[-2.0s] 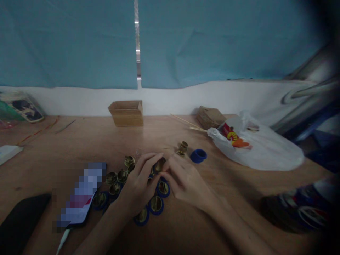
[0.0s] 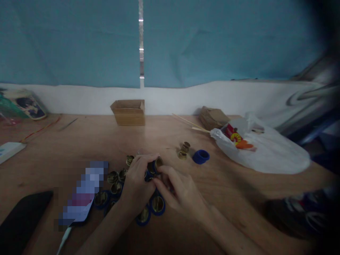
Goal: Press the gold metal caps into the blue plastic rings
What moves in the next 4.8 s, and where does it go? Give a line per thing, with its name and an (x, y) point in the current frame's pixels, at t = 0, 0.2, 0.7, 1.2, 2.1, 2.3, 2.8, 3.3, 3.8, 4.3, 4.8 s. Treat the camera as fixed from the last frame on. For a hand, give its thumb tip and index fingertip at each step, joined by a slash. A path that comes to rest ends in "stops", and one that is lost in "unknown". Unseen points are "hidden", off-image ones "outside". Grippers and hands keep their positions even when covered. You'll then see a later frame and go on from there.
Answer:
blue plastic ring: (154, 167) (157, 167) (160, 166) (161, 165) (165, 166) (182, 167) (183, 185) stops
gold metal cap: (158, 164) (160, 165) (158, 169) (164, 163) (168, 163) (183, 164) (184, 182) stops
blue plastic ring: (201, 154) (201, 154) (201, 154) (201, 154) (201, 154) (201, 154) (201, 154) (202, 153) (210, 146) (187, 149) (166, 166)
gold metal cap: (182, 154) (182, 154) (182, 154) (182, 154) (182, 154) (182, 154) (182, 154) (182, 154) (183, 153) (171, 159) (166, 166)
left hand: (153, 171)/(159, 158) (154, 170)/(161, 159) (162, 171)/(163, 155) (160, 169)/(162, 158) (165, 172)/(165, 159) (158, 166)/(155, 155) (144, 158)/(144, 157) (138, 155)/(136, 153) (183, 155)/(182, 149) (176, 162)/(172, 155) (169, 175)/(166, 161)
right hand: (158, 179)/(157, 174) (159, 175)/(161, 175) (163, 166)/(166, 173) (165, 165)/(167, 160) (172, 156)/(174, 166) (183, 157)/(187, 165) (196, 148)/(198, 152) (195, 155)/(196, 153) (202, 143)/(204, 143) (180, 151)/(181, 139) (162, 172)/(159, 160)

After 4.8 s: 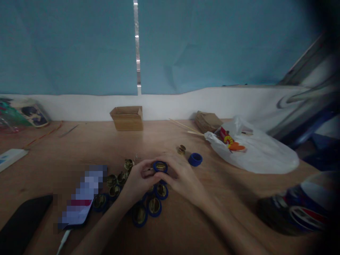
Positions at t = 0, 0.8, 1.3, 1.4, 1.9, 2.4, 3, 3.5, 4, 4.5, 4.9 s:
blue plastic ring: (160, 167) (159, 164) (157, 164) (158, 164) (156, 163) (157, 163) (158, 164) (153, 162) (147, 158) (117, 146) (119, 147)
gold metal cap: (160, 167) (159, 165) (158, 166) (159, 167) (157, 163) (157, 163) (159, 166) (153, 160) (147, 156) (117, 144) (118, 145)
left hand: (163, 176)/(161, 163) (157, 164)/(159, 156) (156, 164)/(158, 157) (157, 165)/(159, 157) (154, 161)/(155, 154) (155, 165)/(157, 155) (159, 168)/(162, 158) (155, 165)/(156, 155) (154, 165)/(147, 152) (124, 146)/(115, 139) (127, 147)/(119, 141)
right hand: (157, 174)/(154, 162) (167, 160)/(162, 153) (165, 162)/(166, 158) (166, 161)/(168, 160) (165, 163)/(163, 155) (164, 164)/(163, 155) (164, 162)/(159, 157) (161, 168)/(154, 165) (168, 164)/(161, 158) (156, 159)/(153, 158) (137, 157)/(136, 154)

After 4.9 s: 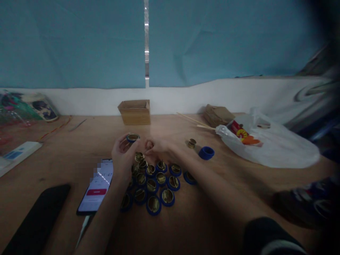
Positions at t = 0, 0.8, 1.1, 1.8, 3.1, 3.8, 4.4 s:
blue plastic ring: (133, 139) (137, 140) (138, 140) (139, 141) (169, 161) (176, 167) (177, 167)
gold metal cap: (133, 137) (137, 138) (138, 139) (139, 140) (171, 161) (172, 168) (172, 167)
left hand: (140, 139)/(130, 134) (143, 141)/(135, 135) (144, 142)/(136, 136) (145, 143)/(137, 136) (173, 170)/(174, 154) (173, 173)/(179, 157) (177, 174)/(178, 158)
right hand: (146, 151)/(146, 148) (148, 153)/(151, 148) (148, 152)/(151, 149) (148, 152)/(154, 149) (174, 151)/(180, 162) (179, 160)/(185, 168) (179, 158)/(188, 168)

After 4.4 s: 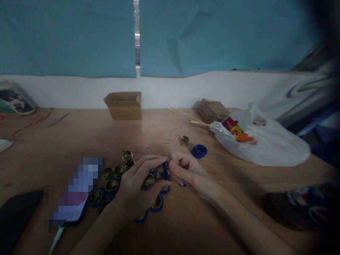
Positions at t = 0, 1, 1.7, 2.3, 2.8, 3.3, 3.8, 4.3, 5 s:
blue plastic ring: (165, 171) (161, 166) (161, 167) (161, 169) (164, 170) (163, 169) (166, 165) (158, 162) (159, 164)
gold metal cap: (159, 171) (162, 166) (162, 168) (162, 170) (165, 170) (164, 169) (167, 165) (160, 161) (161, 163)
left hand: (165, 178)/(167, 161) (160, 160)/(167, 161) (159, 160)/(167, 164) (159, 163)/(167, 164) (159, 164)/(168, 163) (160, 165)/(168, 164) (170, 175)/(167, 160) (166, 172)/(158, 155) (162, 173)/(160, 157)
right hand: (168, 162)/(178, 172) (162, 156)/(168, 170) (161, 160)/(166, 173) (163, 163)/(168, 176) (166, 163)/(171, 174) (163, 163)/(170, 175) (169, 156)/(172, 166) (167, 169)/(164, 173) (166, 176)/(166, 169)

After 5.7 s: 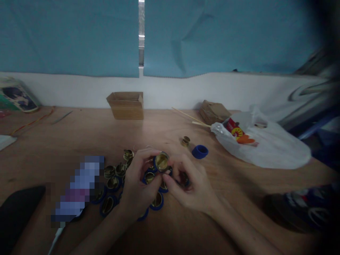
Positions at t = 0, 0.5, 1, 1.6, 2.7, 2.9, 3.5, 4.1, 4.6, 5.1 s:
blue plastic ring: (160, 163) (159, 162) (159, 162) (160, 161) (163, 157) (162, 156) (166, 162) (163, 163) (175, 154) (172, 160)
gold metal cap: (161, 161) (160, 160) (160, 160) (158, 163) (160, 158) (158, 157) (163, 162) (161, 163) (176, 152) (172, 158)
left hand: (163, 171)/(161, 155) (165, 171)/(160, 155) (163, 169)/(160, 154) (162, 169)/(160, 149) (162, 165)/(161, 150) (161, 164)/(160, 149) (159, 170)/(160, 153) (161, 173)/(163, 155) (150, 157)/(152, 149) (138, 149)/(141, 145)
right hand: (166, 176)/(167, 167) (164, 178)/(163, 168) (163, 180)/(163, 172) (166, 170)/(167, 163) (166, 168)/(164, 169) (166, 167)/(162, 166) (163, 169)/(162, 155) (164, 169)/(162, 171) (179, 148)/(180, 154) (192, 140)/(192, 145)

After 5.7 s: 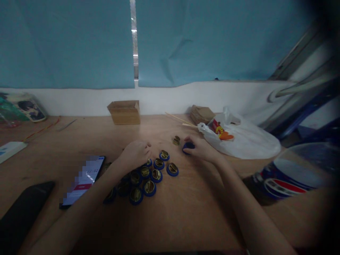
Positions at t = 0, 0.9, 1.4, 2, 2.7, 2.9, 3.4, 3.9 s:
blue plastic ring: (189, 147) (189, 146) (190, 140) (160, 153) (152, 148) (151, 149) (151, 152) (149, 147)
gold metal cap: (176, 140) (178, 140) (163, 142) (159, 159) (154, 155) (154, 157) (154, 160) (152, 153)
left hand: (150, 149)/(152, 148) (180, 143)/(178, 138) (166, 141)/(164, 140) (162, 166)/(163, 157) (151, 156)/(152, 146) (150, 156)/(153, 148) (151, 155)/(151, 149) (152, 155)/(150, 146)
right hand: (185, 148)/(183, 142) (185, 149)/(185, 146) (184, 140)/(185, 136) (156, 167)/(150, 154) (160, 154)/(154, 145) (159, 154)/(151, 148) (157, 155)/(153, 151) (158, 153)/(154, 146)

